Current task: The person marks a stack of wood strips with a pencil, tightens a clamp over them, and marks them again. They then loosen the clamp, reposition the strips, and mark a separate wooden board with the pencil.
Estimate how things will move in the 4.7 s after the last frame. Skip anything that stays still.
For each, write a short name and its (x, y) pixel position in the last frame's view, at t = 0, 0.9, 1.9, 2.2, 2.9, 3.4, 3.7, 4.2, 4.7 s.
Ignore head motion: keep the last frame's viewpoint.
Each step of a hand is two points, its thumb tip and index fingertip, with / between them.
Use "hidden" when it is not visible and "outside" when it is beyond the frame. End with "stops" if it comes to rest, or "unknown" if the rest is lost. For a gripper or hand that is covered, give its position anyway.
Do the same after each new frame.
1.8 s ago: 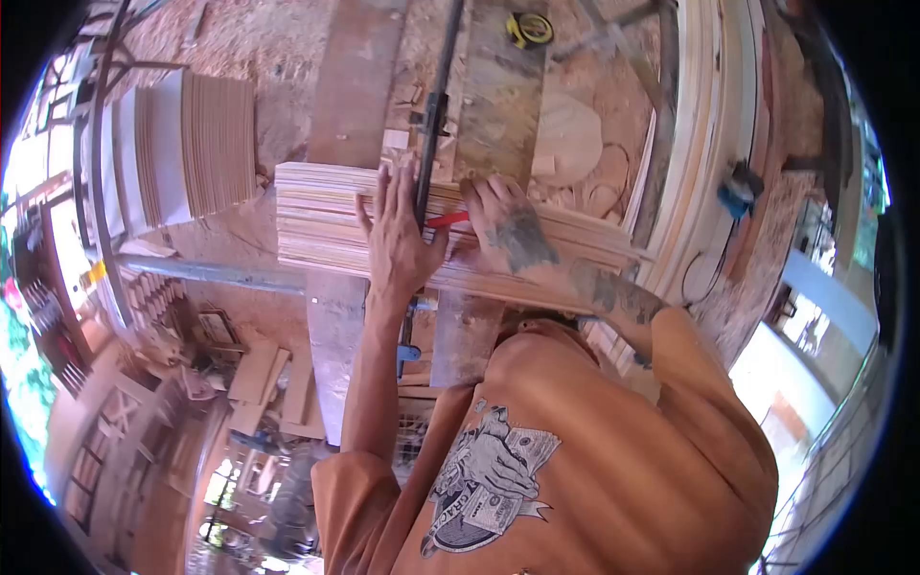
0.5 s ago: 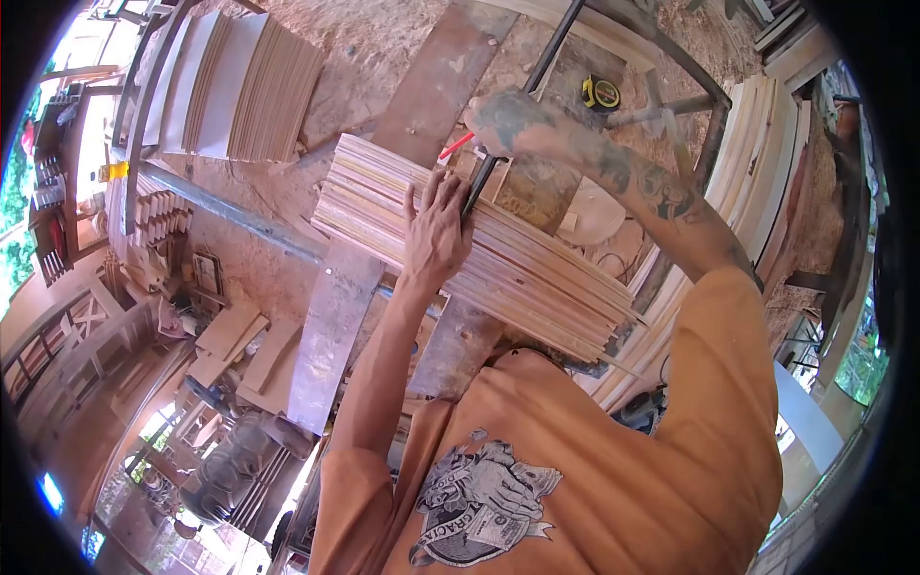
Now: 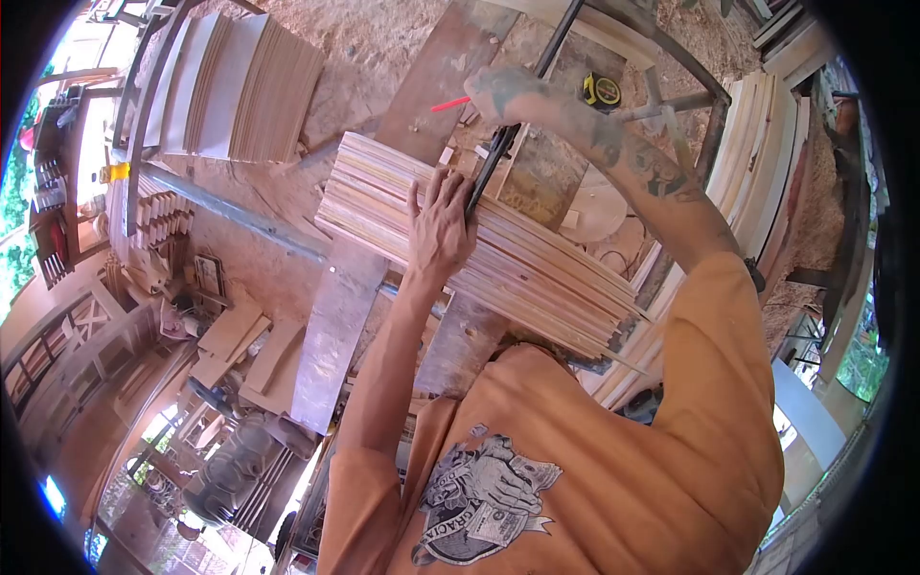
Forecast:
red carpenter pencil: (451, 105) (411, 115) (522, 175) (507, 184) (501, 185) (504, 180) (501, 183) (499, 185) (488, 181)
long metal bar clamp: (492, 161) (484, 183) (485, 181) (470, 198) (452, 227) (450, 229) (445, 236) (456, 218) (442, 214)
left hand: (472, 210)/(468, 178) (480, 215)/(470, 172) (486, 210)/(471, 177) (361, 255)/(358, 233) (398, 362)/(413, 358) (403, 377)/(416, 366) (380, 371)/(369, 356) (394, 352)/(400, 347) (378, 346)/(386, 343)
right hand: (477, 109)/(482, 101) (433, 122)/(441, 119) (512, 199)/(506, 187) (514, 196)/(495, 164) (510, 198)/(479, 157) (512, 194)/(486, 149) (509, 189)/(482, 151) (509, 198)/(482, 153) (496, 193)/(470, 148)

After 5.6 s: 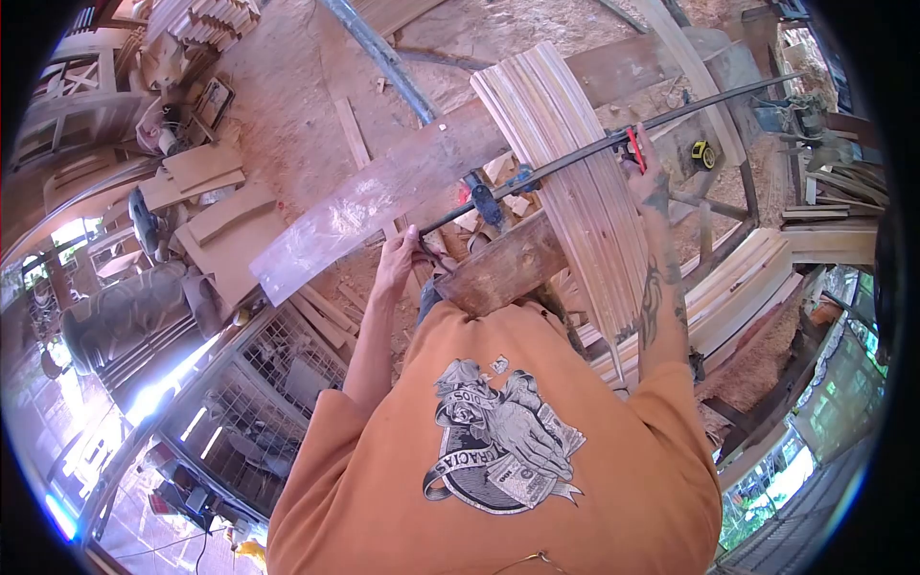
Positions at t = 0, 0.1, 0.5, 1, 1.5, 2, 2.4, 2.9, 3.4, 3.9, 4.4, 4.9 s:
left hand: (414, 228)/(429, 235) (403, 229)/(423, 225) (431, 232)/(430, 216) (404, 216)/(393, 206) (416, 223)/(418, 222) (414, 223)/(420, 221) (411, 211)/(422, 219) (415, 212)/(427, 224) (422, 223)/(433, 232) (422, 253)/(442, 266) (410, 236)/(404, 245) (423, 223)/(427, 232)

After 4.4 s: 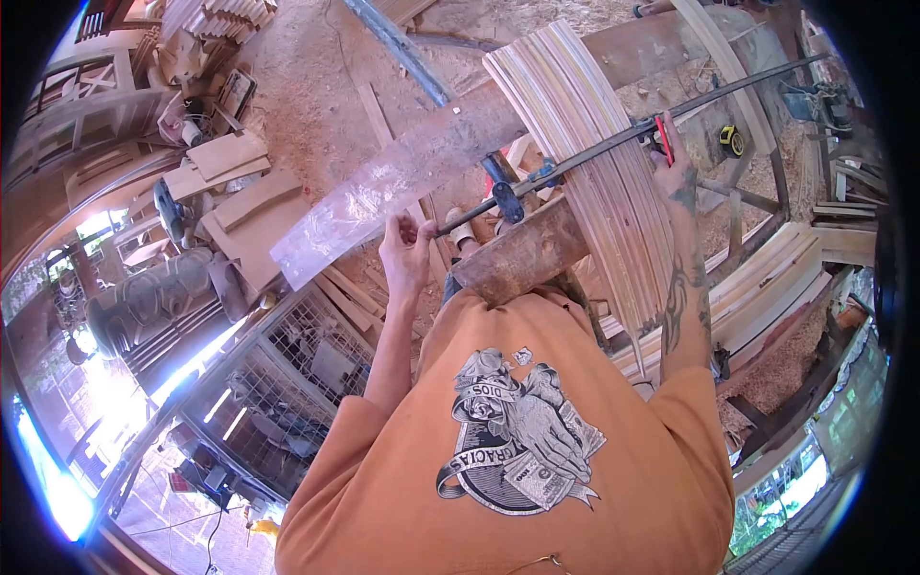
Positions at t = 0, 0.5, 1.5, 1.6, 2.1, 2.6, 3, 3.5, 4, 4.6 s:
red carpenter pencil: (664, 139) (664, 140) (664, 139) (664, 138) (663, 138) (662, 138) (664, 138) (663, 137) (664, 144) (652, 164)
long metal bar clamp: (614, 141) (619, 139) (614, 142) (614, 142) (616, 143) (616, 138) (617, 142) (636, 144) (643, 139) (627, 136)
left hand: (423, 222)/(418, 231) (440, 208)/(444, 217) (419, 213)/(432, 211) (416, 221)/(440, 222) (422, 216)/(418, 201) (390, 235)/(407, 212) (422, 212)/(431, 201) (580, 191)/(559, 162) (560, 198)/(550, 177) (540, 167)/(535, 158)
right hand: (655, 155)/(665, 113) (655, 153)/(668, 111) (656, 154)/(667, 112) (657, 154)/(668, 111) (657, 154)/(668, 110) (657, 154)/(669, 112) (656, 149)/(670, 114) (653, 151)/(670, 115) (666, 163)/(679, 132) (638, 164)/(643, 157)

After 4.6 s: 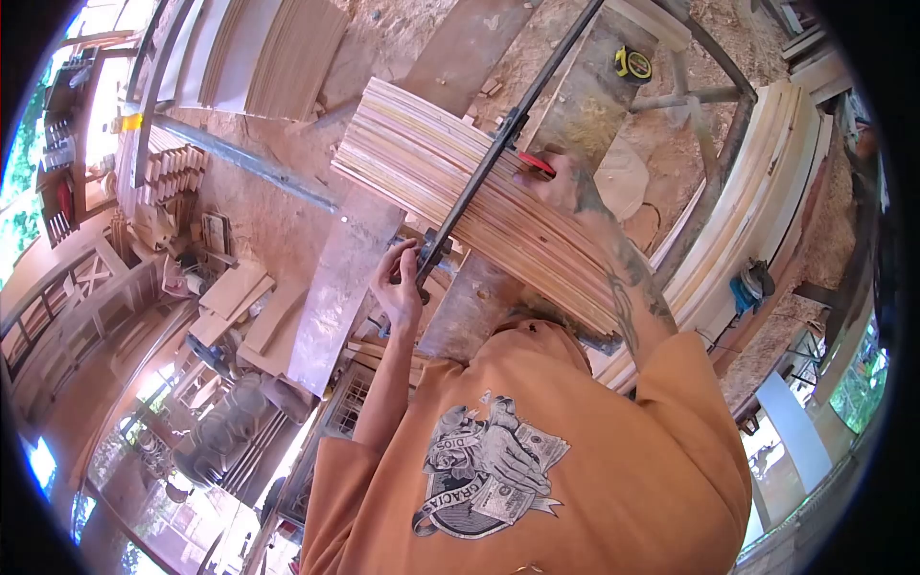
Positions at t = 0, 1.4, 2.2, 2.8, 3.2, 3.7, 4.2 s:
red carpenter pencil: (538, 164) (549, 131) (537, 133) (540, 129) (545, 104) (537, 104) (538, 97)
long metal bar clamp: (492, 155) (508, 144) stops
left hand: (414, 250)/(411, 240) (453, 240)/(441, 224) stops
right hand: (519, 177)/(527, 161) (540, 143)/(544, 133) (541, 145)/(536, 136) (541, 141)/(548, 127) (551, 115)/(558, 103) stops

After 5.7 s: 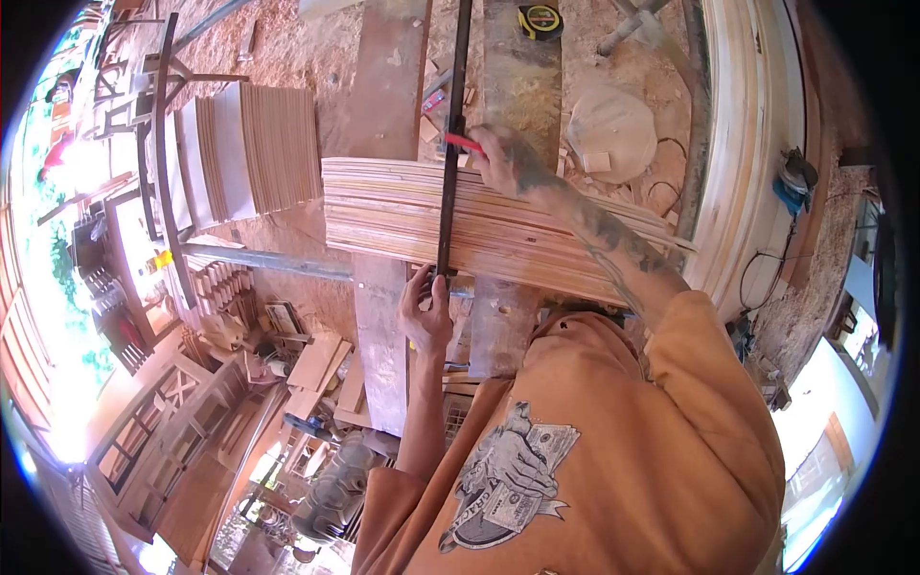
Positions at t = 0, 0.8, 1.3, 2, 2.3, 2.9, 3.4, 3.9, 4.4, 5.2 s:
red carpenter pencil: (464, 142) (449, 166) (491, 132) (485, 144) (481, 137) (477, 144) (482, 137) (466, 136) outside (218, 216)
long metal bar clamp: (451, 165) (451, 162) (451, 142) (453, 131) (454, 132) (454, 128) (448, 134) (449, 125) (446, 119) (412, 140)
pale wooden board: outside outside outside outside outside outside outside outside outside (209, 236)
left hand: (439, 277)/(429, 265) (440, 278)/(430, 265) (466, 150)/(443, 125) (459, 147)/(445, 135) (457, 147)/(444, 133) (437, 141)/(428, 126) (436, 144)/(436, 141) (450, 146)/(432, 130) (465, 147)/(432, 134) (436, 161)/(404, 148)
right hand: (472, 154)/(470, 134) (472, 159)/(478, 151) (485, 153)/(482, 133) (481, 159)/(485, 151) (474, 157)/(482, 150) (480, 158)/(477, 148) (478, 149)/(475, 138) (469, 139)/(465, 127) outside (209, 201)/(187, 209)

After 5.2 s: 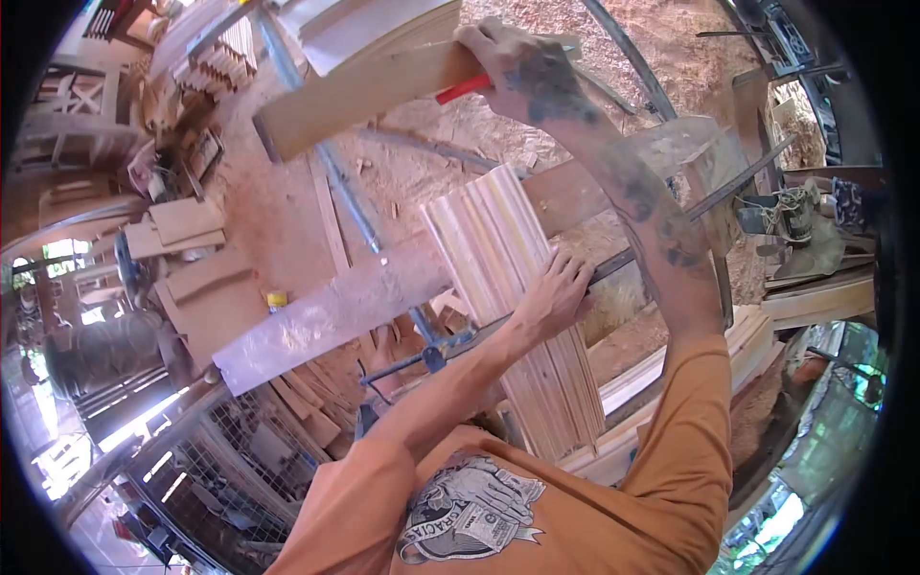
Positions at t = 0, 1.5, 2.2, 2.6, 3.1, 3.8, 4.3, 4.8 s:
red carpenter pencil: (463, 89) (433, 523) (425, 544) (436, 514) (447, 492) (426, 491) stops
long metal bar clamp: (601, 270) (530, 313) (520, 322) (523, 320) (519, 323) (506, 348) (530, 320) (528, 321)
pale wooden board: (417, 75) (474, 501) (436, 534) (448, 515) (463, 494) (434, 487) stops
left hand: (594, 296)/(590, 265) (374, 374)/(378, 355) (371, 354)/(382, 366) (370, 352)/(379, 362) (369, 355)/(382, 367) (370, 405)/(367, 377) (376, 384)/(380, 369) (378, 387)/(381, 374)
right hand: (479, 71)/(465, 41) (460, 516)/(458, 501) (435, 551)/(446, 540) (437, 519)/(463, 512) (447, 498)/(469, 484) (420, 497)/(448, 483) stops

